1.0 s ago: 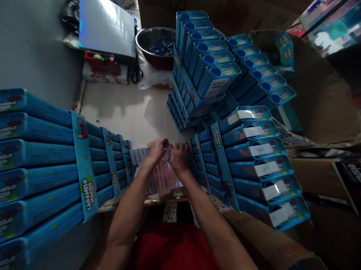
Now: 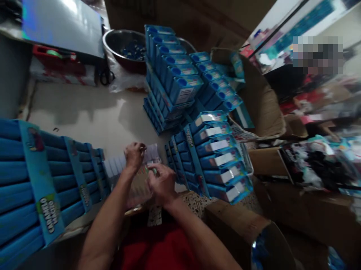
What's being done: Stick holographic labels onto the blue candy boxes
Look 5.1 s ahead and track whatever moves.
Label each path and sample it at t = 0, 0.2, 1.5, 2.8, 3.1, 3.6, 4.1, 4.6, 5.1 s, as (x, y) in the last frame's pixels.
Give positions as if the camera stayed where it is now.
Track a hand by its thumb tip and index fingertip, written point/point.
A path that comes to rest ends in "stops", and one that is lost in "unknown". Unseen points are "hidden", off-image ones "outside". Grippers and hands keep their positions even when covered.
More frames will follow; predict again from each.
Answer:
holographic label strip: (152, 170) (163, 191) hidden outside outside stops
holographic label strip: hidden hidden hidden hidden (101, 124) (83, 122) (62, 119) (32, 137) (35, 120)
left hand: (145, 148)/(146, 146) (142, 153)/(150, 156) unknown
right hand: (152, 171)/(148, 169) (160, 190)/(159, 189) unknown

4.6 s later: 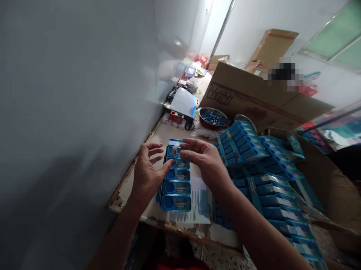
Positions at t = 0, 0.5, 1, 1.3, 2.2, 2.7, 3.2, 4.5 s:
holographic label sheet: (198, 201) (198, 201) (198, 201) (198, 201) (198, 201) (198, 201) (191, 198) (226, 240)
left hand: (174, 161)/(161, 147) (185, 161)/(175, 144) (170, 144)/(167, 145) (168, 145)/(166, 147) (169, 149)/(164, 149) (165, 152)/(156, 152) (182, 224)/(179, 221) (185, 218)/(174, 209)
right hand: (181, 149)/(182, 141) (184, 146)/(184, 139) (180, 148)/(184, 139) (175, 150)/(182, 145) (176, 152)/(185, 145) (180, 148)/(189, 147) (204, 229)/(204, 220) (232, 232)/(232, 217)

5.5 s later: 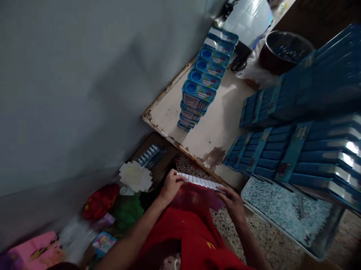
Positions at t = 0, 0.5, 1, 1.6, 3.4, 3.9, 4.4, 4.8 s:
holographic label sheet: (196, 192) (188, 185) (195, 192) (189, 171) (209, 151) (206, 151) (202, 148) (202, 148)
holographic label strip: hidden hidden hidden hidden hidden (194, 146) (214, 139) (202, 138)
left hand: (184, 181)/(186, 180) (181, 165)/(181, 166) (185, 176)/(185, 178) (177, 152)/(174, 152) (195, 133)/(196, 137) unknown
right hand: (218, 191)/(216, 189) (194, 171)/(192, 170) (194, 174)/(191, 177) (208, 166)/(208, 160) (191, 141)/(191, 135) (195, 145)/(195, 147) (216, 141)/(216, 149) (209, 141)/(210, 150)

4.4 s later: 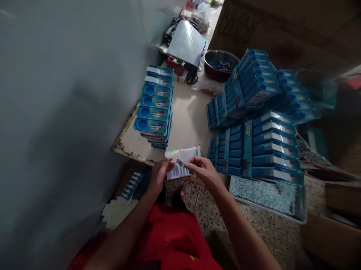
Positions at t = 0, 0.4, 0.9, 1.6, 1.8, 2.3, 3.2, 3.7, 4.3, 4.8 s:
holographic label strip: (180, 163) (170, 168) (141, 89) (148, 92) (151, 92) stops
holographic label strip: hidden hidden (163, 107) (164, 104) (169, 98) (138, 91) (125, 83) (122, 82) (143, 100) (145, 101)
left hand: (166, 157)/(171, 161) (164, 166)/(165, 169) (128, 79)/(128, 89) (140, 90)/(141, 98) (135, 97)/(126, 100) (125, 86)/(125, 101) (108, 66)/(111, 80) (108, 69)/(111, 83) (135, 90)/(133, 101) (137, 94)/(136, 106)
right hand: (183, 164)/(187, 168) (175, 169)/(181, 173) (151, 86)/(160, 97) (153, 92)/(170, 97) (155, 73)/(178, 86) (118, 69)/(148, 78) (146, 72)/(152, 87) (126, 76)/(142, 95) (155, 99)/(159, 106) (154, 100)/(160, 104)

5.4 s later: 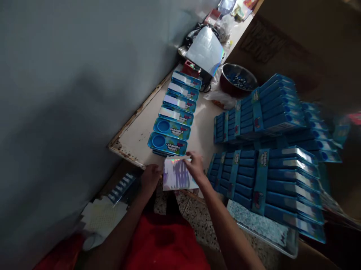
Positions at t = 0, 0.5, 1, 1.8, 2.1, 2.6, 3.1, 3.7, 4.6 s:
holographic label strip: hidden hidden (173, 170) (181, 183) (179, 185) (166, 152) (159, 125) (163, 126) (163, 126)
holographic label strip: hidden hidden hidden hidden (194, 203) (183, 181) (179, 154) (193, 156) (165, 150)
left hand: (161, 170)/(158, 167) (170, 167)/(169, 169) unknown
right hand: (186, 155)/(185, 151) (176, 166)/(173, 164) (176, 175)/(174, 167) (181, 180)/(186, 183) (186, 189)/(192, 189) (178, 153)/(184, 163) (172, 124)/(175, 133) (176, 116)/(196, 125) (160, 116)/(182, 134)

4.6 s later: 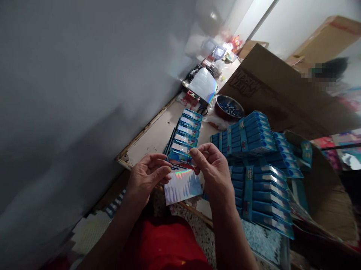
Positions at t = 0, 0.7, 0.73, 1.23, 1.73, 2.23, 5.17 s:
holographic label strip: (179, 164) (174, 159) (174, 158) (173, 157) (172, 159) (166, 159) (166, 159)
left hand: (172, 165)/(165, 162) (166, 155)/(162, 158) (166, 154)/(161, 157) (165, 153)/(161, 156) (169, 155)/(161, 157) (145, 160)/(138, 158) (173, 178)/(174, 180)
right hand: (190, 148)/(197, 156) (185, 157)/(195, 157) (184, 156)/(194, 156) (184, 157)/(189, 154) (184, 157)/(194, 153) (212, 169)/(215, 170) (180, 185)/(180, 186)

